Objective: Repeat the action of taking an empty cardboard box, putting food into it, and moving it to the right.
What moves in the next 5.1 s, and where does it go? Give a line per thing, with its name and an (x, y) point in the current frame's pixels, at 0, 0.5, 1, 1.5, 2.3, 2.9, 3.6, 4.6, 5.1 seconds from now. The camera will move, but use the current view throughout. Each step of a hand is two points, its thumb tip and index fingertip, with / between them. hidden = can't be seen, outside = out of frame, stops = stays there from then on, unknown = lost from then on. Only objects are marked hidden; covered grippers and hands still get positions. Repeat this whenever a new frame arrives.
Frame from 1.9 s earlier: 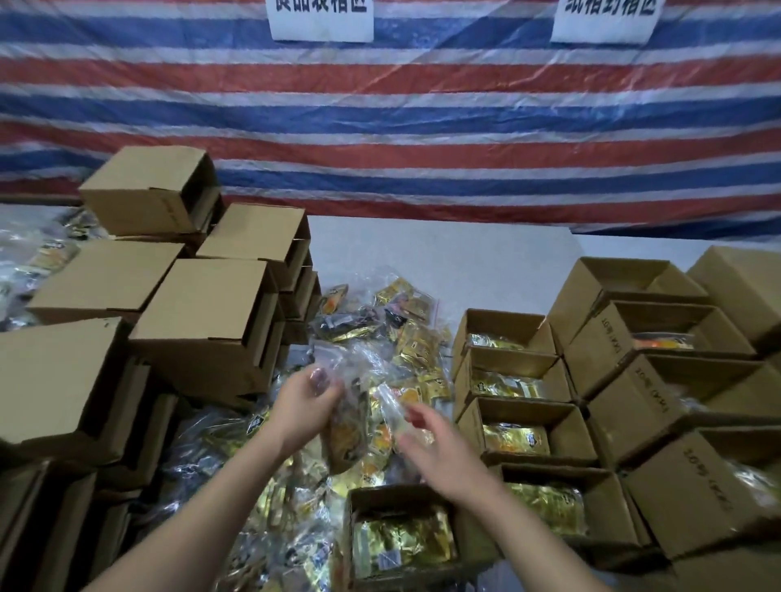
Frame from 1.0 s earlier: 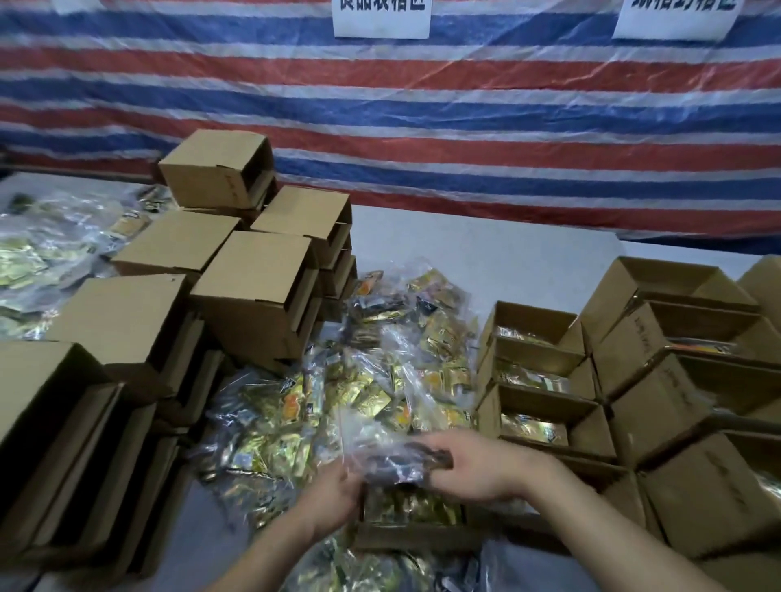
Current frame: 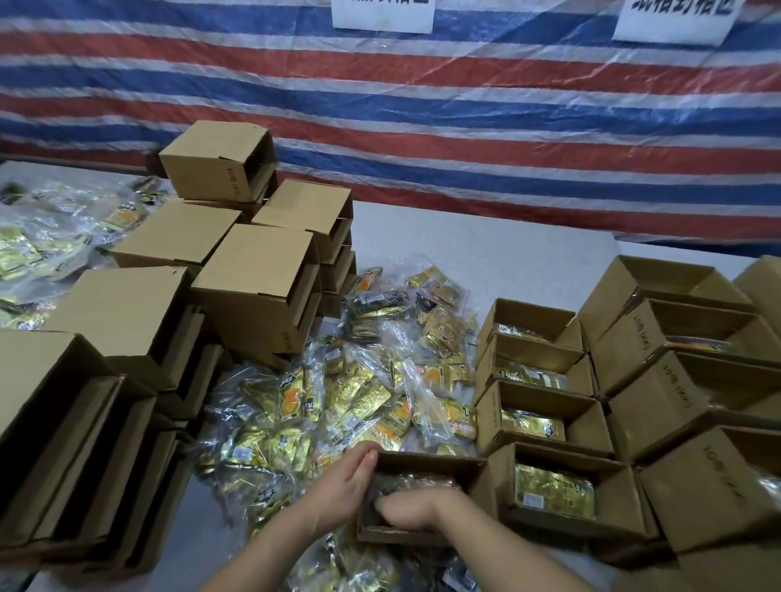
small cardboard box: (423, 498) (420, 499) (423, 487) (423, 492) (663, 255) (736, 237) (709, 260) (739, 248) (739, 248)
clear bag of gold snack packets: (403, 491) (389, 496) (393, 494) (424, 491) (424, 491) hidden hidden hidden hidden
left hand: (376, 449)/(387, 450) (377, 448)/(389, 450) (375, 446)/(387, 450) (379, 442)/(375, 440) (641, 178)/(661, 185) (720, 182)/(748, 188) (709, 203)/(708, 213) (542, 175)/(542, 191) (331, 292)/(341, 308)
right hand: (372, 512)/(374, 520) (400, 488)/(411, 496) (403, 471)/(411, 488) (476, 472)/(465, 445) (772, 196)/(759, 192) outside (764, 197)/(766, 197) (639, 130)/(635, 157) (385, 307)/(388, 328)

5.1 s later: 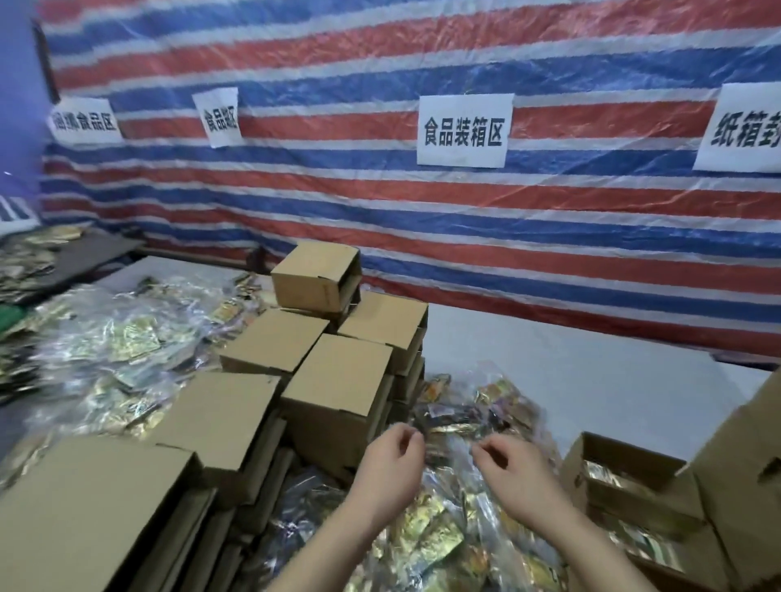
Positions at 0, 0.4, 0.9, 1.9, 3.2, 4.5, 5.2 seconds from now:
small cardboard box: (88, 519) (88, 519) (41, 550) outside outside outside outside
clear bag of gold snack packets: hidden hidden hidden (427, 522) (442, 493) (581, 576) outside
left hand: (420, 430)/(428, 448) (266, 412)/(265, 391) (137, 514)/(132, 439) (460, 591)/outside (451, 446)/(437, 427) (476, 565)/(466, 517) (431, 591)/outside
right hand: (472, 448)/(476, 475) (301, 430)/(295, 403) (182, 459)/(154, 426) outside (501, 563)/(499, 540) (556, 562)/(550, 515) outside

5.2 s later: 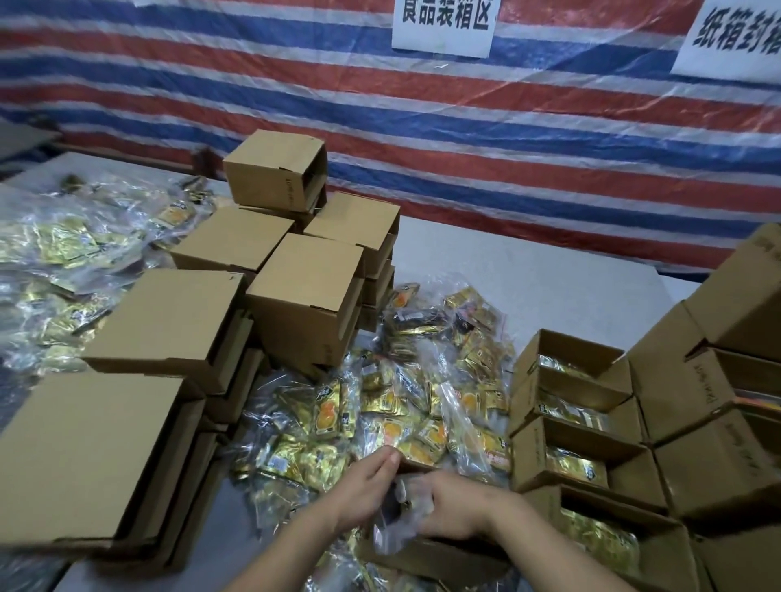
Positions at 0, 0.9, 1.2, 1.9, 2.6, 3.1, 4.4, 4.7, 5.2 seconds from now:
clear bag of gold snack packets: (405, 510) (409, 528) (415, 527) (434, 535) (434, 535) (434, 535) hidden hidden hidden
clear bag of gold snack packets: (334, 408) (334, 408) (334, 408) (344, 391) (354, 379) (509, 325) (414, 511) (410, 528) (409, 533)
left hand: (401, 456)/(405, 475) (404, 464)/(404, 482) (405, 465)/(405, 483) (365, 411)/(323, 392) (367, 394)/(345, 391) (546, 342)/(526, 329) (397, 457)/(403, 487) (402, 467)/(401, 497) (401, 468)/(402, 494)
right hand: (402, 526)/(394, 509) (411, 528)/(419, 536) (420, 537)/(425, 527) (474, 460)/(464, 459) (461, 421)/(454, 420) (528, 322)/(477, 322) (437, 529)/(413, 494) (416, 562)/(402, 507) (416, 514)/(429, 547)

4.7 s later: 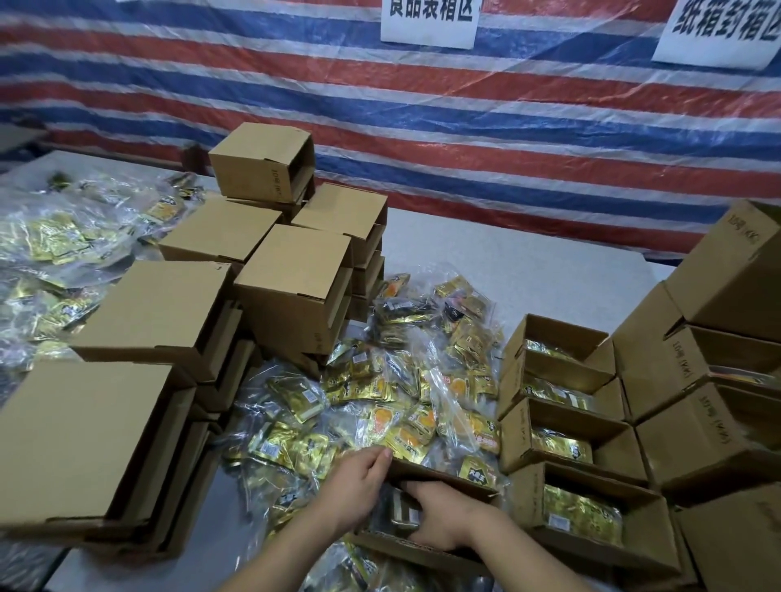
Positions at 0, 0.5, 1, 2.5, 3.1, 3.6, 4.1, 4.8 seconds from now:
small cardboard box: (425, 515) (425, 515) (426, 516) (589, 321) (583, 328) (583, 324) (594, 321) (594, 321)
clear bag of gold snack packets: (400, 509) (400, 514) (580, 310) (580, 310) (580, 310) (580, 310) hidden hidden
left hand: (389, 447)/(388, 476) (388, 448)/(389, 474) (397, 450)/(398, 466) (568, 257)/(561, 276) (568, 264)/(559, 276) (566, 253)/(549, 267) (415, 361)/(421, 372) (248, 303)/(223, 277)
right hand: (403, 537)/(391, 488) (403, 493)/(416, 523) (447, 489)/(447, 445) (656, 283)/(646, 272) (642, 283)/(629, 273) (635, 291)/(627, 277) (481, 379)/(473, 378) (405, 424)/(397, 417)

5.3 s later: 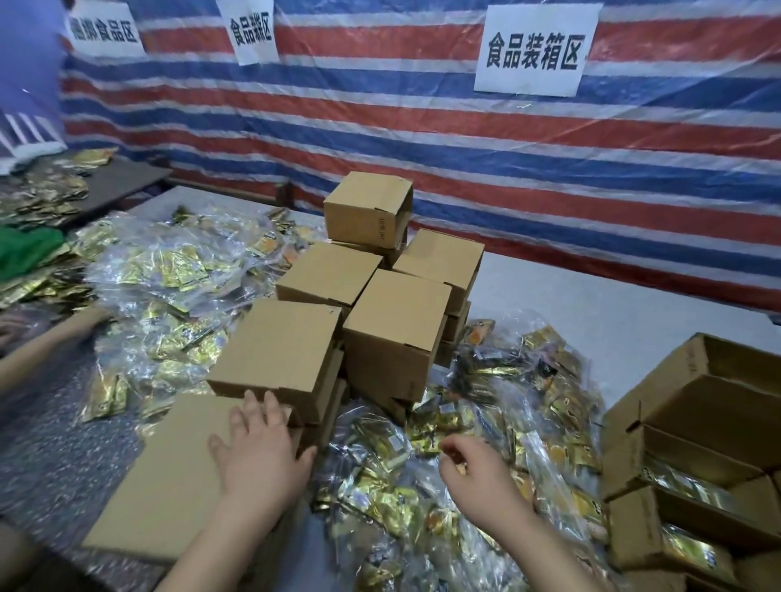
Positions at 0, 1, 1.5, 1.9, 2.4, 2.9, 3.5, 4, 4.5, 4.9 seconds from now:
small cardboard box: (189, 478) (538, 585) outside (514, 591) (512, 580) (517, 591) outside outside outside outside
clear bag of gold snack packets: hidden (547, 459) (547, 459) (530, 449) (529, 436) (528, 429) (703, 504) outside outside outside
left hand: (313, 437)/(263, 388) (525, 518)/(516, 515) (558, 484)/(550, 468) (551, 477)/(552, 434) (538, 468)/(531, 445) (537, 401)/(524, 402) (733, 438)/(736, 459) (493, 522)/(493, 528) (504, 533)/(505, 553) (507, 542)/(509, 560)
right hand: (438, 452)/(432, 438) (607, 558)/(609, 554) outside/(610, 568) (601, 571)/(605, 569) (591, 553)/(599, 559) (583, 564)/(589, 522) (702, 477)/(640, 439) outside/(521, 556) outside/(500, 579) outside

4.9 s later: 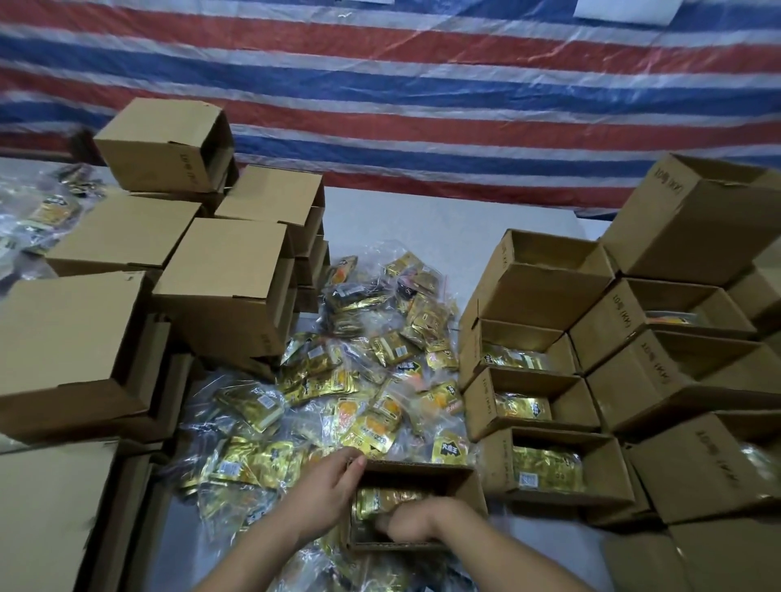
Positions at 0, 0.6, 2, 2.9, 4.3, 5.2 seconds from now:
small cardboard box: (412, 505) (421, 504) (421, 504) (414, 502) (406, 506) (547, 318)
clear bag of gold snack packets: (384, 507) (403, 508) (403, 508) hidden hidden hidden
clear bag of gold snack packets: (437, 399) (447, 393) (472, 375) (392, 500) (411, 507) (411, 507)
left hand: (366, 457)/(370, 471) (453, 408)/(444, 374) (418, 366)/(422, 344) (355, 449)/(362, 465) (368, 462)/(361, 450) (507, 294)/(510, 295)
right hand: (371, 514)/(386, 516) (480, 425)/(473, 428) (460, 338)/(477, 314) (402, 527)/(390, 498) (478, 473)/(452, 458) (591, 285)/(608, 264)

